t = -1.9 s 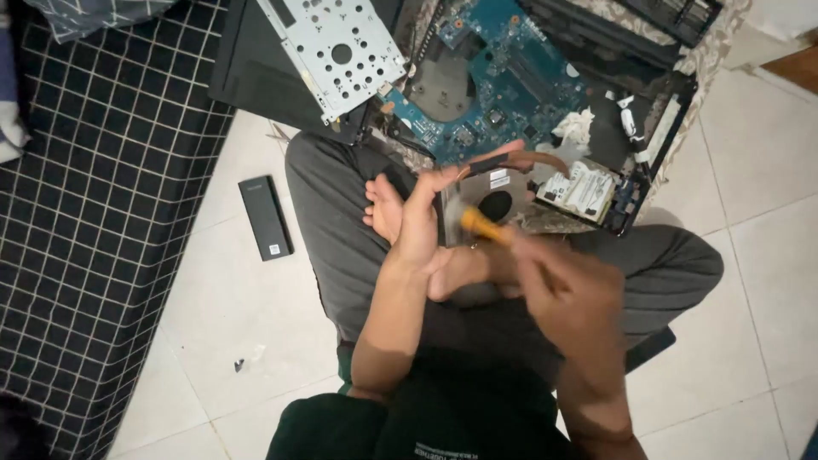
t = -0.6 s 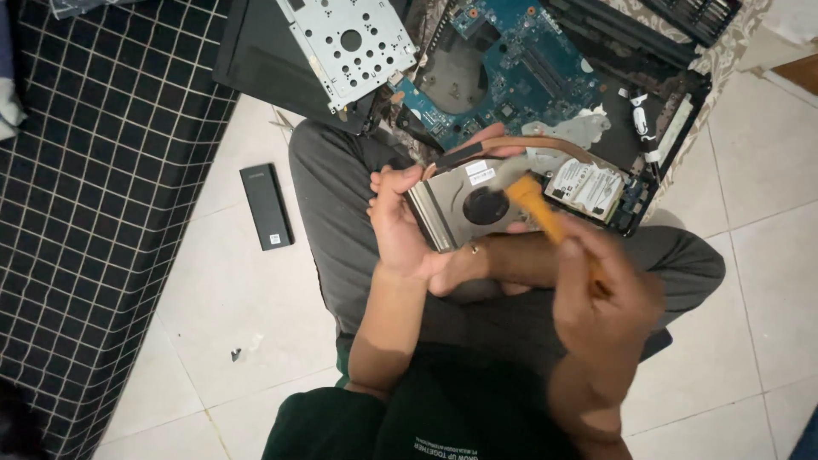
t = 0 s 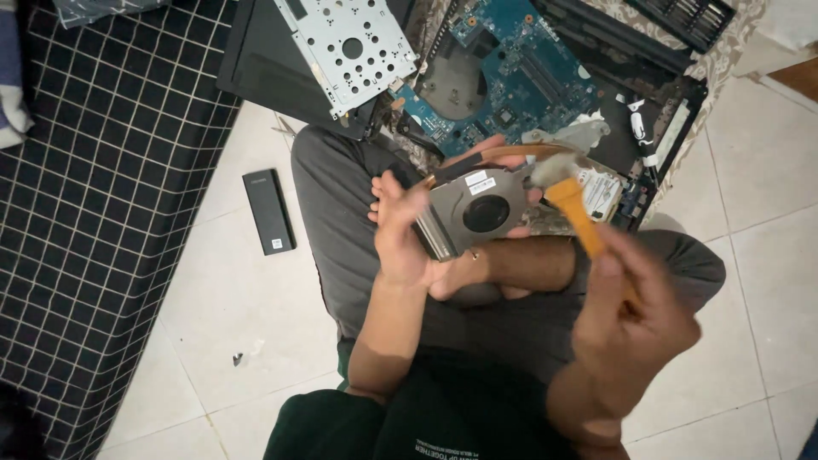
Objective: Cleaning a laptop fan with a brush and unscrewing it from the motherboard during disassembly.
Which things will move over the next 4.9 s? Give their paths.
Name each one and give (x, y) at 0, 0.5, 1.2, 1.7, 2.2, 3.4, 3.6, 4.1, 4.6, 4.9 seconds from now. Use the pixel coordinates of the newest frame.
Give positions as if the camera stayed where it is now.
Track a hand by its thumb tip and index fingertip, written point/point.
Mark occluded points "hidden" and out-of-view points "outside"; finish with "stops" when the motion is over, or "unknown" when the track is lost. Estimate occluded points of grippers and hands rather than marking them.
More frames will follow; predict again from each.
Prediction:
laptop cooling fan with copper heat pipe: (476, 210) (476, 199) (486, 192) (486, 186) (501, 202) (516, 205) (489, 206) (522, 222) (500, 181) (483, 177)
orange-handled brush: (585, 230) (495, 249) (536, 220) (531, 242) (566, 256) (557, 267) (686, 219) (633, 230) (566, 203) (588, 177)
left hand: (423, 188)/(500, 139) (449, 202)/(481, 132) (480, 196)/(490, 133) (490, 182)/(491, 127) (480, 217)/(498, 144) (496, 250)/(533, 146) (461, 212)/(498, 138) (503, 250)/(539, 160) (494, 166)/(492, 152) (468, 173)/(468, 155)
right hand: (609, 252)/(613, 227) (514, 265)/(504, 242) (550, 236)/(544, 219) (525, 257)/(526, 244) (550, 249)/(523, 250) (542, 258)/(523, 261) (691, 212)/(680, 213) (637, 214)/(600, 231) (559, 189)/(539, 217) (583, 168)/(557, 183)

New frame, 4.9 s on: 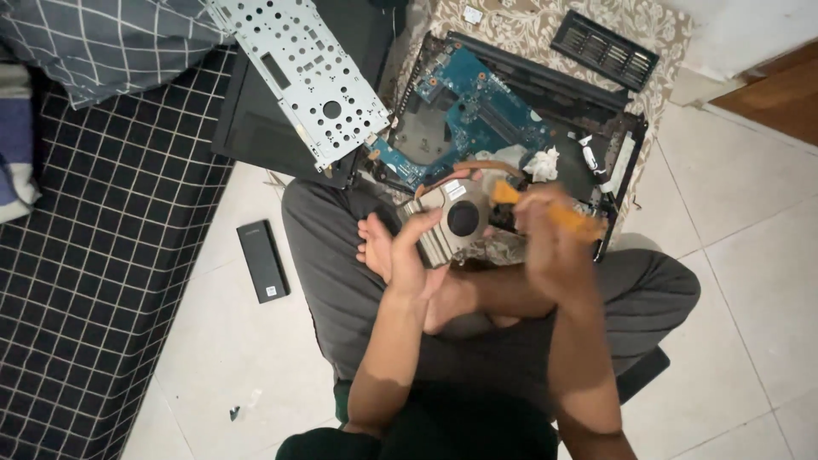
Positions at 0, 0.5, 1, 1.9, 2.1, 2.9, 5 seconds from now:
laptop cooling fan with copper heat pipe: (455, 215) (455, 218) (450, 215) (454, 221) (456, 222) (474, 228) (459, 235)
orange-handled brush: (543, 208) (545, 206) (560, 195) (568, 178) (574, 177) (581, 182) (670, 241)
left hand: (440, 212)/(441, 196) (454, 248)/(388, 211) (455, 245)/(421, 212) (452, 224)/(459, 189) (461, 221)/(457, 207) (481, 256)/(486, 191) (448, 268)/(386, 231)
right hand: (537, 201)/(518, 215) (541, 196)/(522, 215) (563, 183)/(540, 205) (570, 167)/(547, 181) (577, 164)/(553, 183) (595, 171)/(570, 176) (696, 245)/(677, 235)

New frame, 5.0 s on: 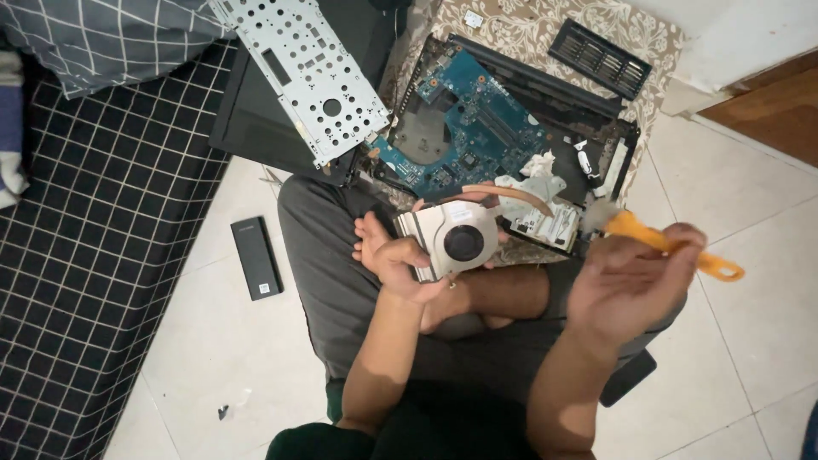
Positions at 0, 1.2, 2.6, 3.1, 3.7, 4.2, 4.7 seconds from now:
laptop cooling fan with copper heat pipe: (455, 236) (458, 240) (459, 236) (460, 244) (453, 216) (465, 225) (469, 229)
orange-handled brush: (661, 241) (526, 251) (560, 220) (558, 228) (508, 227) (518, 230) (524, 221)
left hand: (444, 269)/(384, 232) (423, 236)/(365, 221) (417, 272)/(401, 246) (408, 246)/(365, 223) (425, 204)/(449, 200) (417, 193)/(471, 200) (436, 199)/(470, 186)
right hand: (685, 245)/(667, 236) (535, 235)/(502, 244) (567, 215)/(530, 219) (572, 206)/(537, 216) (522, 202)/(492, 222) (512, 212)/(490, 227) (523, 206)/(497, 226)

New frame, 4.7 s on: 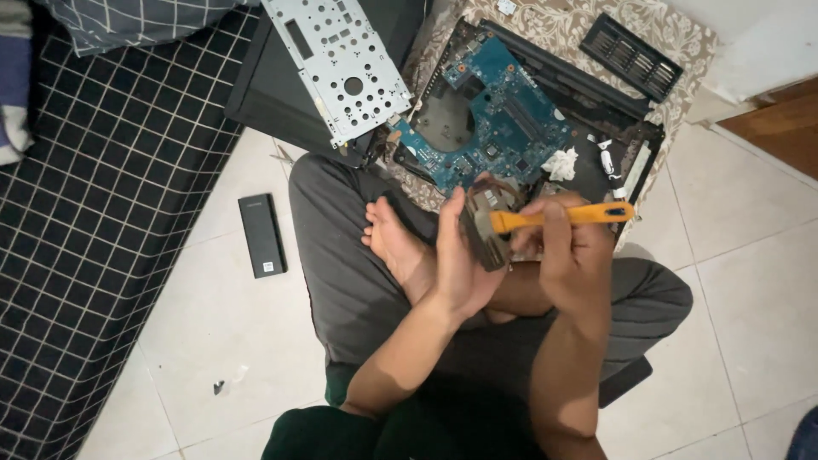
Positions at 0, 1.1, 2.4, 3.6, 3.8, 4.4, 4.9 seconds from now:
laptop cooling fan with copper heat pipe: (491, 221) (505, 227) (463, 182) (471, 201) stops
orange-handled brush: (553, 217) (565, 229) (598, 282) (543, 287) (577, 268) (562, 273) (573, 271)
left hand: (461, 188)/(495, 177) (478, 203)/(501, 171) (483, 227)/(502, 163) (488, 222)/(521, 199) (492, 217)/(523, 203) (502, 205)/(523, 201) (496, 211)/(519, 203)
right hand: (555, 201)/(524, 220) (565, 211)/(530, 231) (595, 272)/(583, 264) (538, 267)/(520, 267) (550, 258)/(531, 256) (555, 263)/(538, 259) (547, 265)/(532, 269)

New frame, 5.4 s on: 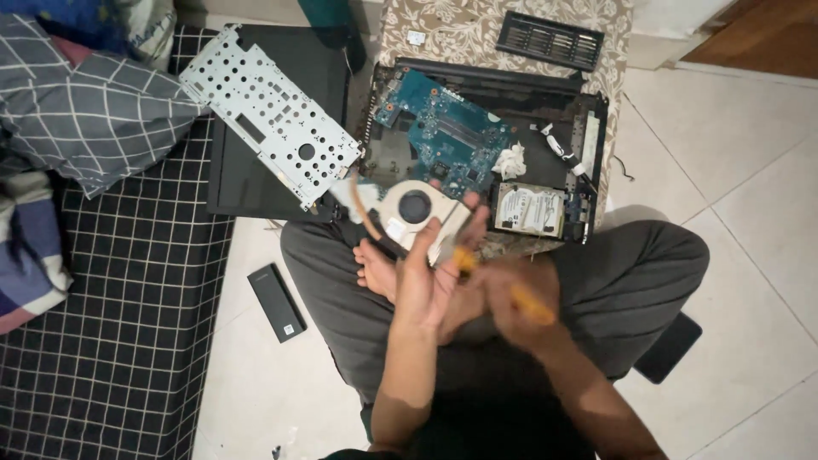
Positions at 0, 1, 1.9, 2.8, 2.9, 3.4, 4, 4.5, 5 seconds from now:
laptop cooling fan with copper heat pipe: (414, 216) (382, 235) (395, 233) (401, 231) (409, 232) (410, 233) (417, 237) (400, 240) (417, 243)
orange-handled brush: (500, 284) (524, 191) hidden (532, 188) stops
crumpled white tissue: (510, 161) (496, 164) (509, 162) hidden hidden hidden (437, 253) (457, 268) (421, 261)
left hand: (437, 219)/(459, 202) (318, 259)/(369, 187) (336, 247)/(390, 186) (341, 245)/(393, 197) (358, 249)/(389, 209) (356, 229)/(408, 193) (370, 247)/(363, 221) (342, 264)/(391, 194) (357, 276)/(405, 203)
right hand: (494, 273)/(487, 272) (502, 161)/(497, 161) (512, 165)/(503, 155) (419, 298)/(397, 243) (432, 261)/(411, 225) (423, 319)/(419, 248) (447, 264)/(430, 256) (453, 282)/(466, 266) (424, 271)/(418, 267)

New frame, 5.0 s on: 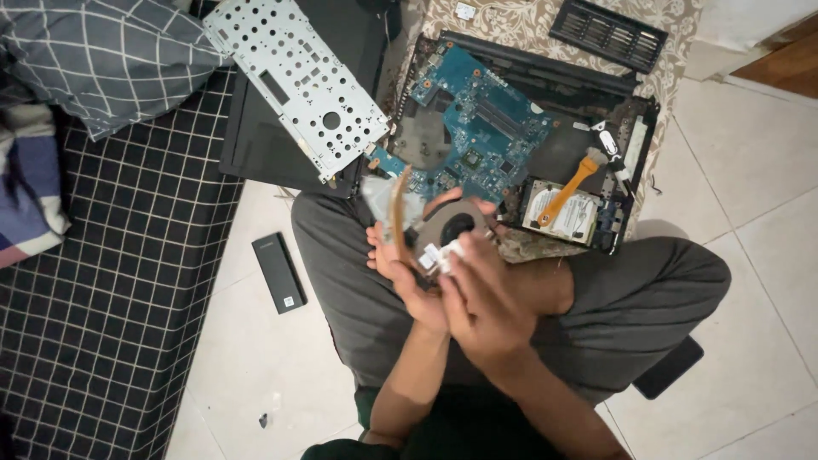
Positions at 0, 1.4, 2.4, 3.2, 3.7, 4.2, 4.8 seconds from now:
laptop cooling fan with copper heat pipe: (446, 235) (441, 240) (456, 243) (462, 221) (465, 221) (474, 224) (474, 225)
crumpled white tissue: (450, 254) (445, 219) (470, 227) (475, 223) (477, 222) (522, 210) (505, 211)
left hand: (379, 262)/(438, 191) (399, 233)/(368, 218) (427, 236)/(371, 223) (435, 214)/(444, 243) (421, 217)/(367, 227) (427, 221)/(365, 227) (426, 222)/(368, 225)
right hand: (451, 265)/(448, 261) (439, 262)/(442, 230) (467, 241)/(462, 227) (469, 250)/(452, 226) (492, 237)/(472, 223) (523, 219)/(528, 193) (510, 223)/(503, 206)

